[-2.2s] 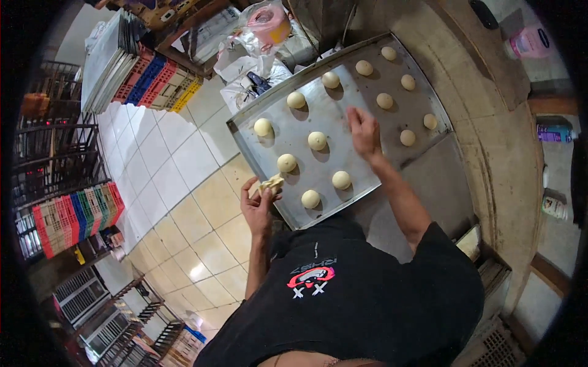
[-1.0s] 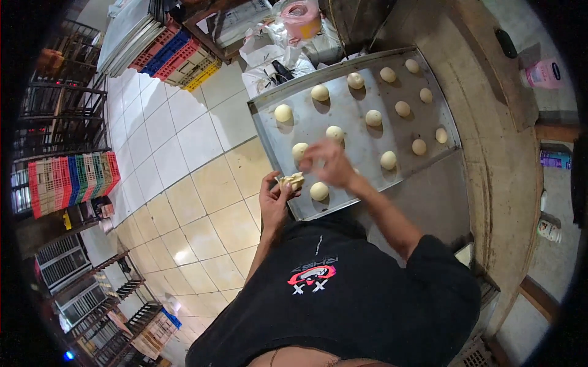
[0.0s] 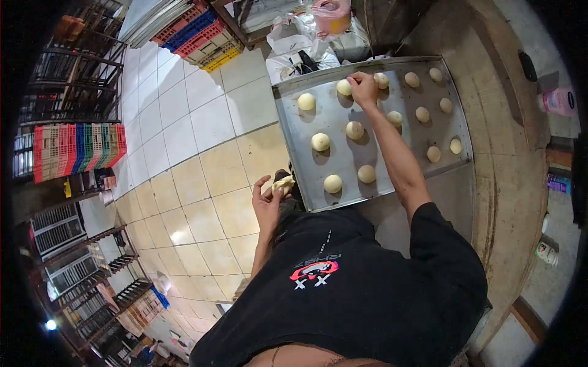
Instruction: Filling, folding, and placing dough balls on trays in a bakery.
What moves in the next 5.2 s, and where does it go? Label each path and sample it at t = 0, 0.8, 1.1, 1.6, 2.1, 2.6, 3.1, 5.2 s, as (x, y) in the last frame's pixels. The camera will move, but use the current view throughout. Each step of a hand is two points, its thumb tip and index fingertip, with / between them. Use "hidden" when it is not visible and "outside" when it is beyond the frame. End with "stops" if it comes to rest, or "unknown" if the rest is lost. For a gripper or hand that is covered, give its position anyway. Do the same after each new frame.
metal tray with fifteen spaced buns: (374, 131) (374, 131) (374, 131) (374, 131) (374, 131) (374, 131) (374, 131) (301, 190)
dough scrap: (278, 184) (295, 176) (304, 172) (259, 186) (258, 194) (256, 190) (294, 170) (367, 298)
left hand: (280, 188)/(270, 177) (292, 178)/(283, 167) (301, 172)/(295, 159) (261, 186)/(253, 177) (262, 195)/(253, 187) (259, 191)/(252, 182) (288, 169)/(294, 164) (307, 122)/(309, 132)
right hand: (349, 79)/(349, 78) (323, 152)/(321, 143) (318, 176)/(320, 172) (323, 110)/(325, 109) (310, 97)/(309, 95) (316, 104)/(311, 93) (313, 165)/(318, 153) (249, 231)/(247, 220)

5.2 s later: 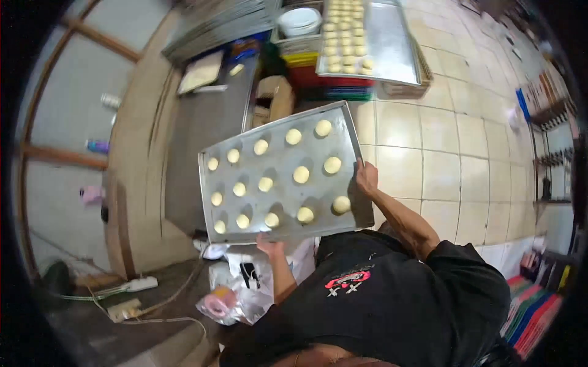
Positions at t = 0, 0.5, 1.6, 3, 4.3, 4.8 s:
metal tray with fifteen spaced buns: (283, 179) (386, 140) (531, 202) (560, 178) hidden hidden
left hand: (259, 230)/(266, 222) (345, 189)/(347, 181) (528, 161)/(527, 166) (525, 115)/(521, 118) (485, 126)/(484, 115) (415, 92)/(410, 88)
right hand: (356, 158)/(357, 169) (472, 175)/(464, 185) (503, 263)/(494, 258) (549, 178)/(546, 178) (503, 132)/(497, 123) (398, 59)/(394, 57)

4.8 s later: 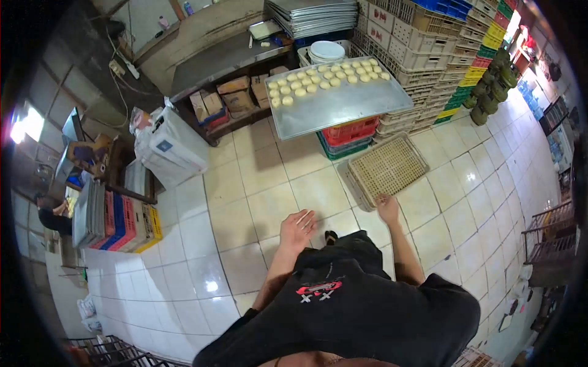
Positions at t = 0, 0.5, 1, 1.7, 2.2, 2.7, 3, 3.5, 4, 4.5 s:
metal tray with rows of packed dough balls: (338, 96) (332, 99) (329, 107) (274, 133) (238, 106) (206, 98) (202, 102) (200, 97) (186, 95) (186, 95)
left hand: (297, 214)/(306, 211) (317, 139)/(322, 149) (299, 151)/(305, 152) (229, 163)/(237, 169) (193, 124)/(198, 127) (173, 113)/(178, 115) (168, 125)/(171, 126) (166, 116)/(166, 119) (211, 87)/(215, 86) (209, 86)/(208, 88)
right hand: (373, 199)/(376, 195) (394, 109)/(403, 105) (396, 109)/(402, 111) (353, 118)/(360, 132) (308, 97)/(319, 111) (228, 115)/(229, 123) (207, 133)/(206, 137) (193, 121)/(191, 128) (201, 70)/(199, 65) (271, 54)/(270, 49)

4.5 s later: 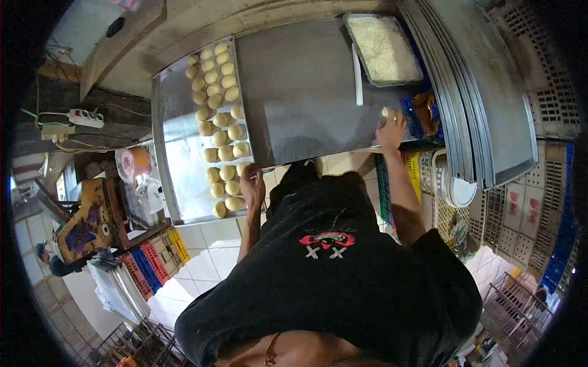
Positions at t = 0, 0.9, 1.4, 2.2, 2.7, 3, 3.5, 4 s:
dough scrap: (388, 114) (399, 116) stops
white rolling pin: (357, 75) (360, 64) (357, 71) (333, 109) (313, 91) (320, 104) (327, 129) (327, 129)
dough ball: (234, 204) (234, 204) (232, 199) (305, 110) (303, 113) (303, 113) (310, 116) (265, 52)
dough ball: (250, 217) (250, 217) (247, 186) (329, 100) (329, 100) (329, 100) (329, 102) (282, 39)
left hand: (260, 169)/(256, 166) (254, 185)/(237, 185) (252, 186)/(245, 184) (321, 122)/(301, 101) (289, 81)/(271, 71) (303, 113)/(286, 99) (300, 115)/(295, 104) (270, 60)/(271, 51)
right hand: (385, 120)/(389, 108) (348, 89)/(352, 78) (361, 97)/(365, 84) (363, 127)/(361, 115) (319, 75)/(328, 57) (328, 106)/(331, 83) (335, 103)/(336, 96) (294, 44)/(293, 43)

